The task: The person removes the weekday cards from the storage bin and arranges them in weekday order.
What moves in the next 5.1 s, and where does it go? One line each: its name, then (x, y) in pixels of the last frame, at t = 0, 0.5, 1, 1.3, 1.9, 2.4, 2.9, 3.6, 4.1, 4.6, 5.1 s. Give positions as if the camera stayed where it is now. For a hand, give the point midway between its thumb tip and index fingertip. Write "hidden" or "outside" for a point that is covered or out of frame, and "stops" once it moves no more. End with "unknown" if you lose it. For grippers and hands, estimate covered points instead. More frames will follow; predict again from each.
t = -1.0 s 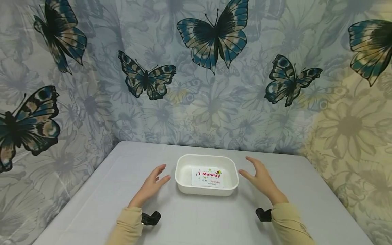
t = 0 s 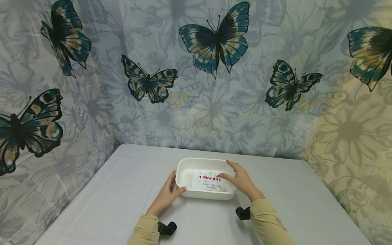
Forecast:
Monday card: (208, 181) (208, 181) (208, 181) (208, 181) (208, 181) (207, 181) (207, 181) (213, 176) (215, 176) (238, 166) (256, 176)
right hand: (229, 168) (221, 172) (221, 172) (221, 173) (222, 177) (222, 180) (222, 184) (225, 174) (230, 169) (257, 162) (273, 172)

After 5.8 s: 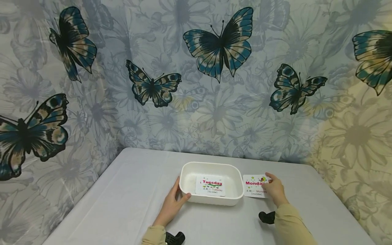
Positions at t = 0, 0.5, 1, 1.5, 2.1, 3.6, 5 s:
right hand: (272, 181) (268, 183) (268, 184) (268, 184) (267, 181) (229, 167) (224, 184)

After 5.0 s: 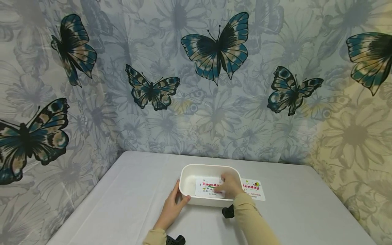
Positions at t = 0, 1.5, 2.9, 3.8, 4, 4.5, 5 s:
Tuesday card: (210, 188) (213, 184) (254, 180) (279, 193) (278, 193) (276, 191) (275, 191)
right hand: (223, 185) (226, 178) (273, 175) (297, 189) (296, 188) (294, 187) (293, 186)

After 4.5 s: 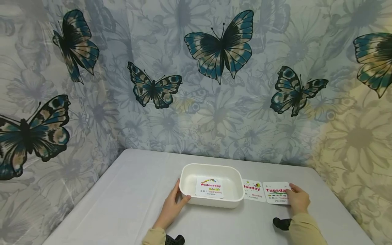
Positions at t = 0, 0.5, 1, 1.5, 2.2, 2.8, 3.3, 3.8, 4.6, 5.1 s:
right hand: (295, 189) (295, 188) (294, 189) (290, 189) (276, 177) (248, 166) (230, 168) (225, 174) (223, 181) (223, 184)

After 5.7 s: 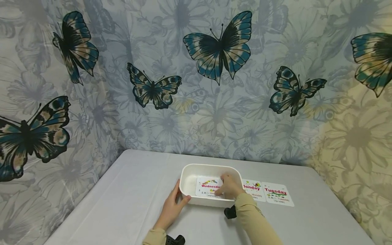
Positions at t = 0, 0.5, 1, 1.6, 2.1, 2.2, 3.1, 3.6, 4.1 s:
Wednesday card: (211, 188) (212, 188) (215, 183) (218, 178) (233, 173) (239, 173) (294, 187) (300, 192) (306, 197)
right hand: (223, 187) (224, 185) (228, 178) (232, 171) (250, 167) (257, 168) (315, 186) unknown

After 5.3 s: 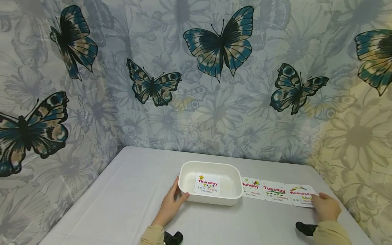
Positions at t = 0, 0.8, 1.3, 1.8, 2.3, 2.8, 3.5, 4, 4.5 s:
right hand: (324, 197) (321, 197) (312, 187) (281, 173) (251, 169) (229, 170) (223, 175) (222, 177) (221, 182)

